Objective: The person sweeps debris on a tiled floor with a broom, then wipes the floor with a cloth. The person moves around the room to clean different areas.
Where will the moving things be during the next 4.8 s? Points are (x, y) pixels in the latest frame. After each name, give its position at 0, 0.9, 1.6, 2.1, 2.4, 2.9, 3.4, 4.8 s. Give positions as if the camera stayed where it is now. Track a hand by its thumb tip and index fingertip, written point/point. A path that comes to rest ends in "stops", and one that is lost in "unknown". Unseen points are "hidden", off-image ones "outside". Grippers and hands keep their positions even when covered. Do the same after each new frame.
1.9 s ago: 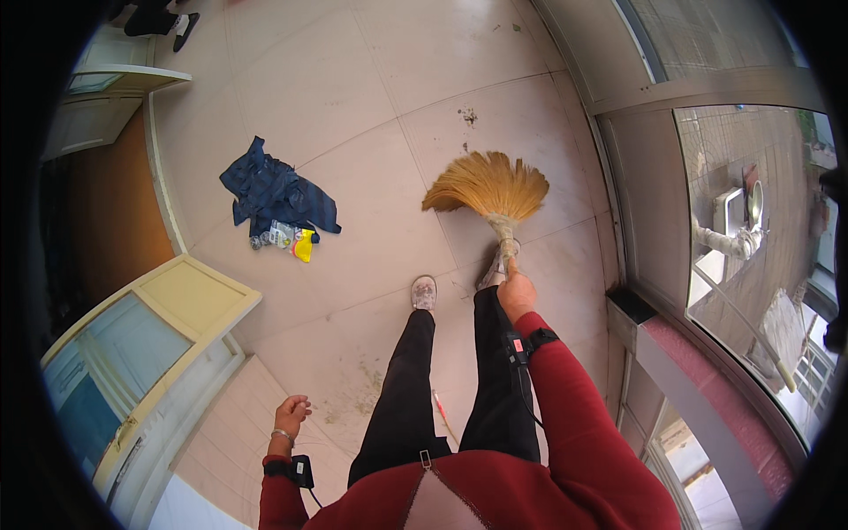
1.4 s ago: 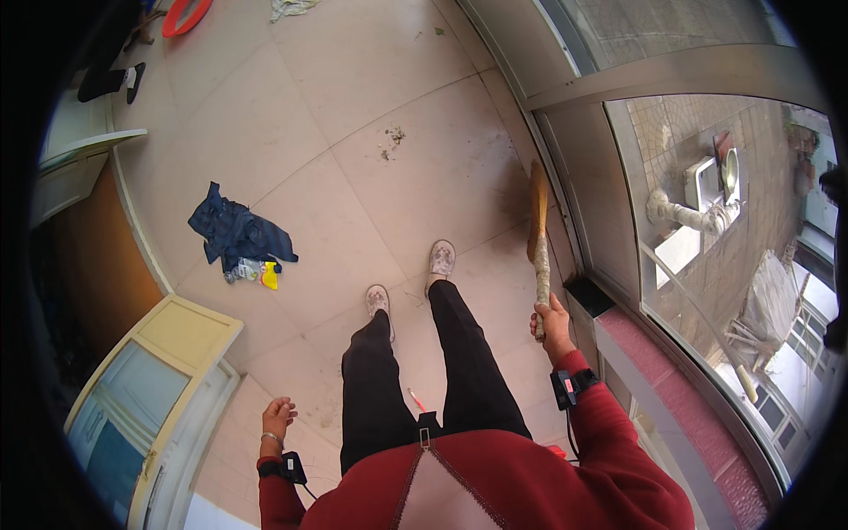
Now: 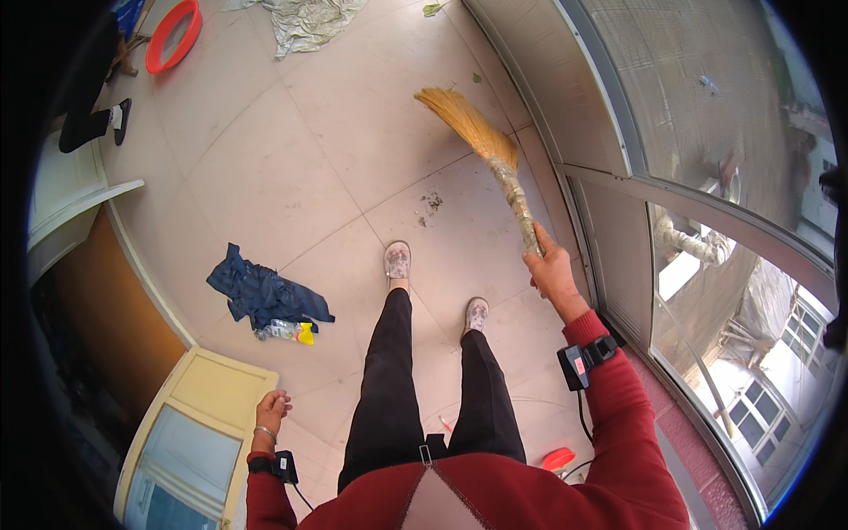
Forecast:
straw hand broom: (493, 152) (424, 9) (389, 67) (434, 157) (331, 81) (381, 217) (458, 179) (565, 350)
green leaf debris: (432, 9) (408, 18) (391, 160) stops
left hand: (282, 399)/(285, 394) (293, 408)/(295, 403) (318, 410)/(322, 405) (324, 416)/(327, 411) (321, 413)/(324, 408) (314, 421)/(317, 415) (298, 404)/(300, 399) (342, 409)/(341, 402)
right hand: (528, 253)/(535, 226) (461, 64)/(463, 46) (478, 130)/(475, 103) (494, 228)/(497, 206) (399, 133)/(398, 109) (453, 274)/(448, 246) (477, 244)/(478, 238) (557, 368)/(555, 369)

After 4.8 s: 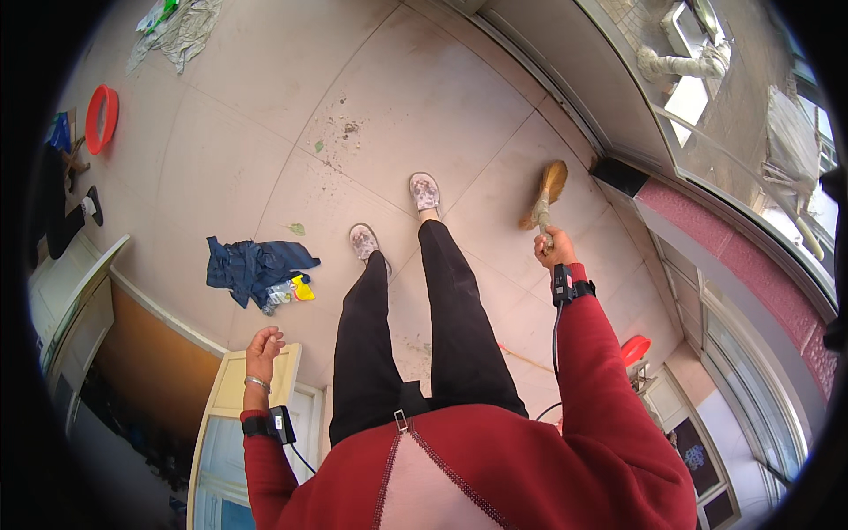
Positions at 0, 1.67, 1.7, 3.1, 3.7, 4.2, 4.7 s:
straw hand broom: (546, 199) (356, 183) (369, 181) (323, 273) (241, 215) (267, 202) (267, 202)
blue striped cloth: (282, 258) (282, 258) (282, 258) (282, 258) (282, 258) (294, 267) (244, 331)
left hand: (275, 338)/(278, 331) (341, 430)/(343, 425) (341, 429)/(343, 424) (326, 419)/(327, 414) (281, 364)/(283, 360) (282, 278)/(282, 274) (233, 355)/(228, 355)
right hand: (545, 225)/(544, 228) (399, 281)/(406, 254) (396, 267)/(402, 247) (396, 359)/(371, 335) (274, 279)/(258, 262) (365, 248)/(351, 228) (355, 288)/(351, 270)

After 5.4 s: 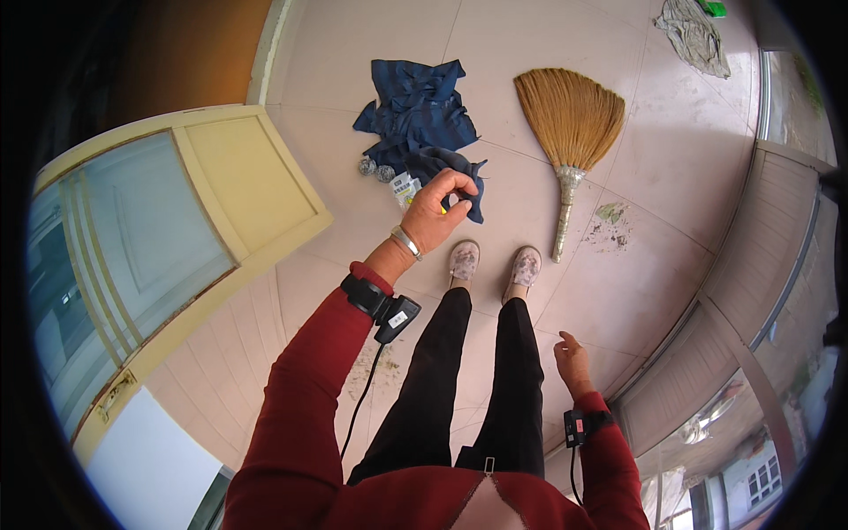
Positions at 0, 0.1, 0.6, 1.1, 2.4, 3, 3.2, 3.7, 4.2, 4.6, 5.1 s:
blue striped cloth: (417, 103) (417, 103) (435, 109) (414, 86) (572, 442) (544, 434) (516, 436) (470, 442) (406, 466) (381, 466) (396, 466)
blue striped cloth: (450, 176) (477, 170) (518, 164) stops
left hand: (466, 206)/(472, 195) (483, 202)/(495, 196) (435, 126)/(437, 120) (377, 90)/(387, 79) (574, 526)/(590, 513) (562, 486)/(575, 468) (543, 505)/(552, 482) (531, 455)/(545, 437) (531, 511)/(538, 499) (580, 502)/(585, 494) (568, 529)/(571, 524)
right hand: (560, 345)/(562, 333) (558, 349)/(560, 338) (567, 357)/(568, 351) (575, 369)/(577, 359) (551, 474)/(590, 459) (562, 498)/(570, 476) (538, 491)/(544, 472) (470, 486)/(475, 480) (408, 496)/(413, 495) (396, 506)/(398, 503) (402, 509)/(404, 505)

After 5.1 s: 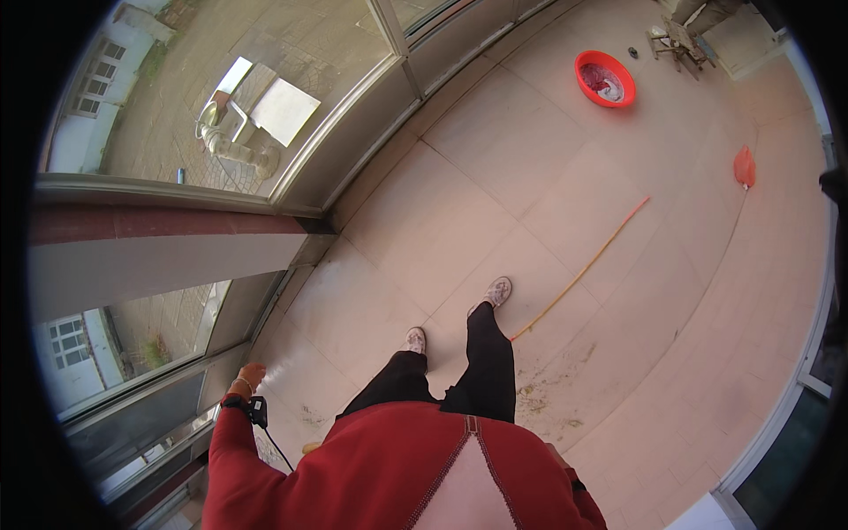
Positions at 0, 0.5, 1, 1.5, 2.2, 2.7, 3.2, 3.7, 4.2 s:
blue striped cloth: (556, 410) (587, 351) (534, 236) (403, 217) (297, 343) stops
left hand: (264, 379)/(266, 374) (312, 320)/(315, 318) (335, 314)/(337, 313) (452, 441)/(453, 438) (448, 438)/(449, 433) (526, 413)/(527, 408) (578, 365)/(578, 362) (532, 408)/(534, 403) (559, 385)/(564, 379)
right hand: (522, 461)/(521, 454) (617, 343)/(617, 332) (552, 209)/(541, 197) (471, 188)/(438, 169) (98, 239)/(89, 242) (155, 296)/(156, 306) (164, 316)/(162, 330) (157, 305)/(154, 317) (163, 295)/(160, 311)

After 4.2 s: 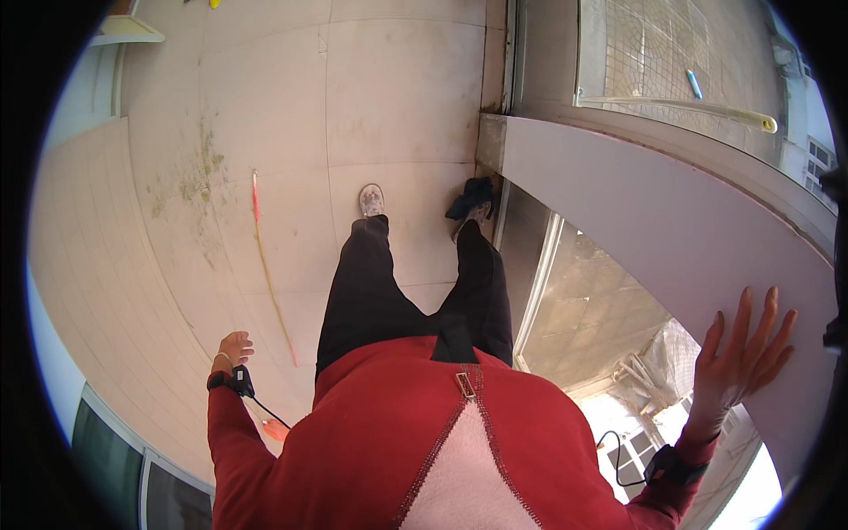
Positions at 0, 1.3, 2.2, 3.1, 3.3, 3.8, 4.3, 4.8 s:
left hand: (241, 333)/(244, 332) (231, 302)/(234, 297) (231, 238)/(234, 230) (251, 249)/(254, 240) (243, 248)/(245, 240) (233, 321)/(235, 317) (246, 287)/(245, 274) (339, 141)/(345, 130)
right hand: (730, 311)/(749, 289) (726, 291)/(740, 265) (733, 308)/(753, 284) (729, 307)/(746, 283) (724, 307)/(738, 283) (726, 301)/(744, 276) (693, 378)/(707, 360) (491, 334)/(504, 303)

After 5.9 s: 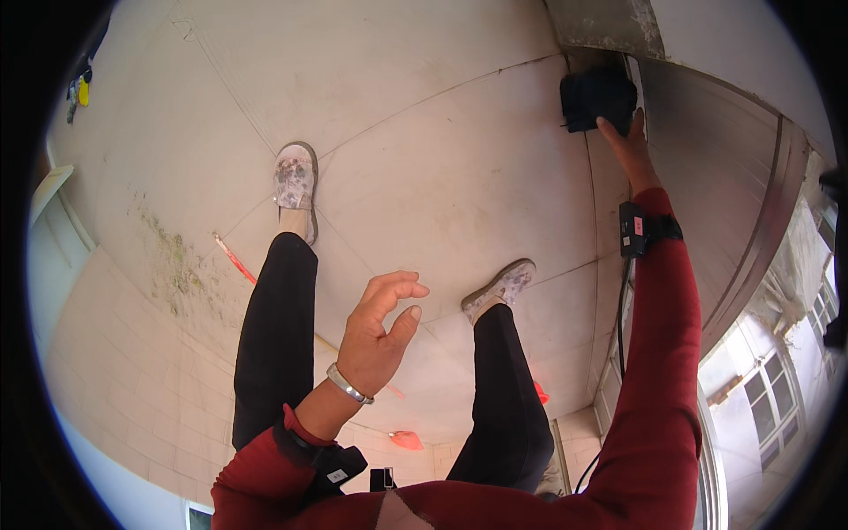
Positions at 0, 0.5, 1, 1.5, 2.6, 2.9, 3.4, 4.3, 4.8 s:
blue striped cloth: (596, 99) (577, 77) (565, 104) (453, 167) (644, 210) (646, 187) (616, 237) (538, 148) (621, 72)
left hand: (411, 316)/(420, 297) (388, 267)/(401, 254) (417, 284)/(426, 274) (410, 286)/(418, 276) (493, 291)/(495, 285) (511, 292)/(511, 287) unknown
right hand: (594, 122)/(636, 108) (588, 67)/(602, 59) (548, 132)/(567, 108) (469, 196)/(455, 176) (615, 220)/(632, 202) (598, 167)/(625, 167) (575, 230)/(599, 221) (520, 174)/(508, 154) (593, 66)/(604, 58)

